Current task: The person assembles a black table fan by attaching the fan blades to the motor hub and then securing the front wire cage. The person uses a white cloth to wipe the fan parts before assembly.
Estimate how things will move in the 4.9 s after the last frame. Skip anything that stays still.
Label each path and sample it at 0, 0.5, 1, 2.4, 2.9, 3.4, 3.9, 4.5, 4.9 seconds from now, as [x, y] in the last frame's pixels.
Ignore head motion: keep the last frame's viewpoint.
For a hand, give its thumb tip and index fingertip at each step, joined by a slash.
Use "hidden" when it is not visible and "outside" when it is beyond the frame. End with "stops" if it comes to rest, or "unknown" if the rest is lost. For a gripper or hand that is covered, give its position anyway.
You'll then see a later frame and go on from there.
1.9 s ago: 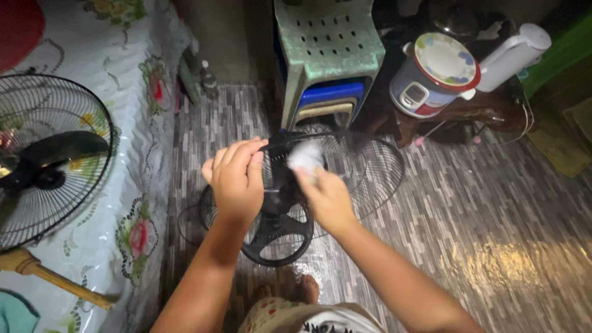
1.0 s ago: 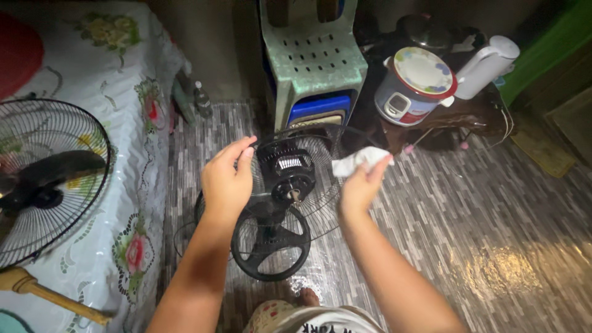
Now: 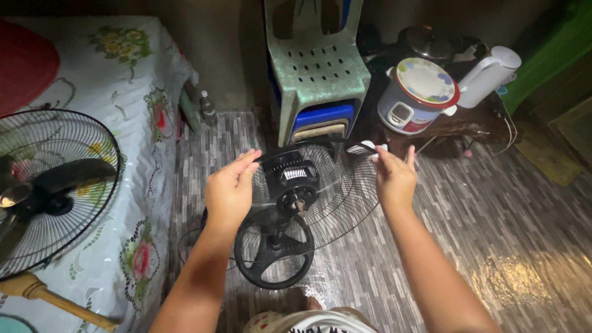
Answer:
white wiping cloth: [364, 149] [346, 231] [238, 285] [319, 134] [375, 188] [343, 224] [292, 244] [236, 261] [221, 237]
black fan body with rear cage: [295, 187] [293, 182] [280, 185] [291, 186] [291, 187] [291, 189] [290, 183] [272, 185] [277, 186]
left hand: [253, 164]/[254, 152] [247, 163]/[248, 151] [225, 172]/[225, 153] [218, 253]/[215, 256] [218, 259]/[216, 257] [219, 259]/[218, 260] [220, 256]/[215, 262] [201, 231]/[195, 219] [200, 227]/[201, 229]
right hand: [376, 160]/[377, 151] [349, 223]/[350, 226] [245, 271]/[239, 271] [338, 138]/[332, 129] [382, 197]/[381, 194] [342, 231]/[348, 229] [283, 256]/[286, 260] [244, 264]/[241, 267] [219, 245]/[213, 248]

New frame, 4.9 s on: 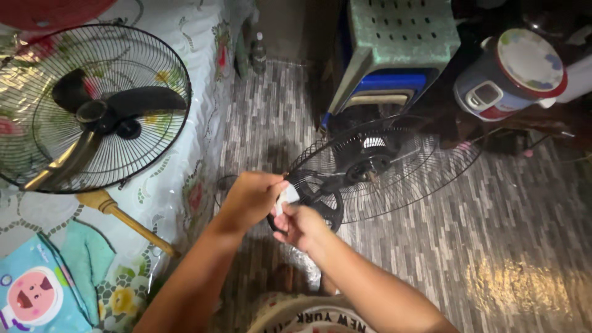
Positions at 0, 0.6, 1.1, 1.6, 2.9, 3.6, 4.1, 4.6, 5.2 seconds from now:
white wiping cloth: [287, 196] [293, 194] [330, 213] [353, 233] [347, 191] [370, 135] [433, 147] [404, 196] [266, 316]
left hand: [285, 185]/[284, 187] [284, 182]/[281, 184] [275, 187]/[269, 175] [328, 220]/[327, 207] [325, 141]/[352, 115] [327, 149]/[354, 120] [325, 143]/[350, 119] [330, 156]/[349, 120] [255, 291]/[252, 268]
right hand: [283, 203]/[277, 206] [294, 216]/[288, 210] [342, 200]/[342, 200] [358, 222]/[353, 222] [328, 228]/[339, 196] [324, 173]/[345, 147] [412, 160]/[422, 142] [392, 219]/[393, 214] [314, 276]/[299, 253]

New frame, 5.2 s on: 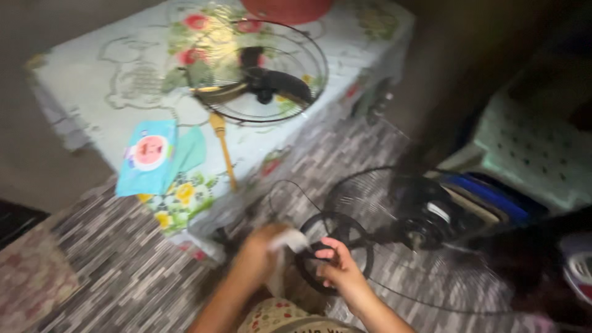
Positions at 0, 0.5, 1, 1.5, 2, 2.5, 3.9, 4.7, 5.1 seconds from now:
white wiping cloth: [287, 246] hidden hidden hidden [200, 142] hidden hidden hidden hidden
black three-blade fan propeller: [255, 80] [255, 80] [255, 80] [255, 80] [255, 80] [261, 82] [411, 257] [419, 301] [417, 285]
round black blade cap nut: [265, 95] [265, 95] [276, 99] [280, 101] [329, 222] [347, 247] hidden [400, 313] [396, 291]
left hand: [279, 244]/[289, 226] [213, 152]/[199, 125] [275, 116]/[277, 113] [279, 100]/[281, 98] [318, 212]/[327, 202] [238, 99]/[237, 87] [399, 272]/[409, 260] [389, 180]/[398, 158] [385, 194]/[413, 169]
right hand: [324, 271]/[324, 247] [304, 217]/[297, 219] [331, 237]/[331, 232] [339, 247]/[337, 243] [341, 210]/[329, 207] [353, 236]/[344, 235] [397, 279]/[399, 272] [405, 308]/[407, 303] [402, 275]/[405, 280]

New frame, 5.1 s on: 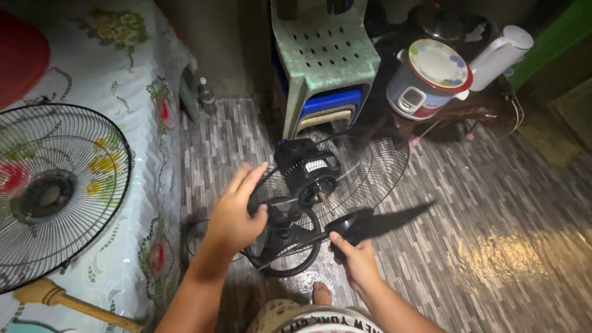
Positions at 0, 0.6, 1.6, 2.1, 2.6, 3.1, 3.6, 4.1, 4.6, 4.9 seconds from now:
black three-blade fan propeller: [346, 228] [340, 221] [339, 227] [345, 240] [351, 251] [340, 227] [331, 211] [331, 204] stops
round black blade cap nut: [339, 253] [338, 247] [338, 256] [345, 269] [352, 283] [342, 254] [346, 245] [351, 237] [356, 227] [353, 228]
black fan body with rear cage: [315, 181] [314, 183] [317, 185] [325, 197] [326, 202] [323, 190] [317, 181] [310, 174] [314, 178] [314, 178]
left hand: [260, 206]/[261, 165] [250, 216]/[266, 181] [260, 222]/[276, 189] [272, 237]/[285, 221] [274, 247]/[284, 237] [258, 234]/[279, 212] [267, 195]/[270, 154] [285, 174]/[307, 148] [296, 177]/[294, 144] [313, 229]/[312, 205]
right hand: [332, 235]/[336, 233] [333, 227]/[348, 222] [341, 240]/[340, 233] [348, 258]/[344, 253] [356, 273]/[349, 276] [338, 233]/[348, 231] [323, 226]/[356, 210] [322, 224]/[346, 195] [335, 236]/[367, 200] [346, 241]/[369, 214]

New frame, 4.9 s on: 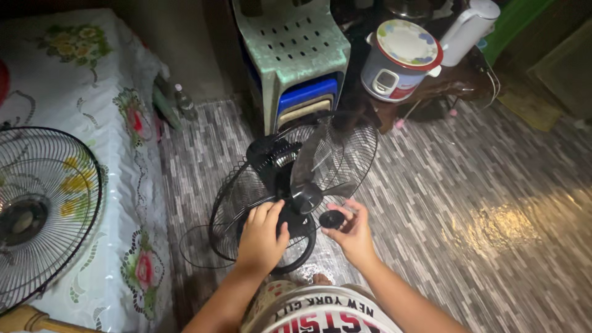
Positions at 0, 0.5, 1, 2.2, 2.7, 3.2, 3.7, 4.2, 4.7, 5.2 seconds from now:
round black blade cap nut: [331, 219] [322, 214] [313, 206] [312, 206] [310, 204] [309, 207] [312, 205] stops
left hand: [285, 224]/[281, 201] [275, 223]/[280, 210] [270, 226]/[280, 210] [269, 226]/[280, 210] [267, 225]/[278, 209] [274, 220]/[273, 213] [269, 220]/[272, 211] [268, 215]/[273, 205] stops
right hand: [326, 233]/[346, 203] [316, 223]/[335, 202] [306, 214]/[318, 203] [325, 210]/[343, 194] [315, 220]/[313, 214] [318, 199]/[303, 220] [305, 213]/[321, 215] [316, 203]/[312, 220] [309, 203]/[315, 213] [308, 202]/[319, 209]

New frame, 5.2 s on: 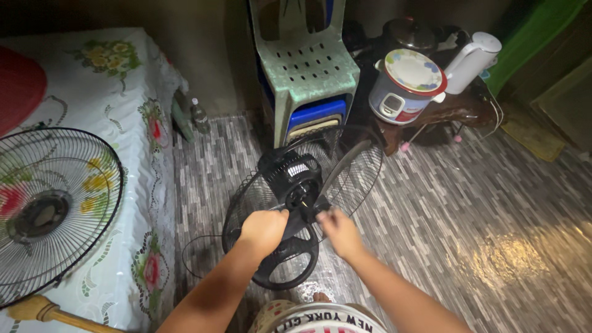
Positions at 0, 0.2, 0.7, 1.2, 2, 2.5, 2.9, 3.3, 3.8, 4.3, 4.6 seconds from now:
left hand: [278, 223]/[282, 215] [278, 224]/[282, 217] [279, 222]/[281, 218] [281, 222]/[283, 220] [276, 184]/[266, 147] [304, 253]/[303, 249] [295, 210]/[292, 197] [296, 209]/[298, 205] stops
right hand: [318, 213]/[329, 221] [328, 207]/[319, 225] [313, 227]/[333, 217] [316, 213]/[323, 222] [335, 216]/[318, 235] [329, 213]/[318, 232] [314, 215]/[320, 222] [314, 225]/[331, 217] [327, 213]/[319, 234] [314, 220]/[326, 229] [313, 223]/[329, 224]

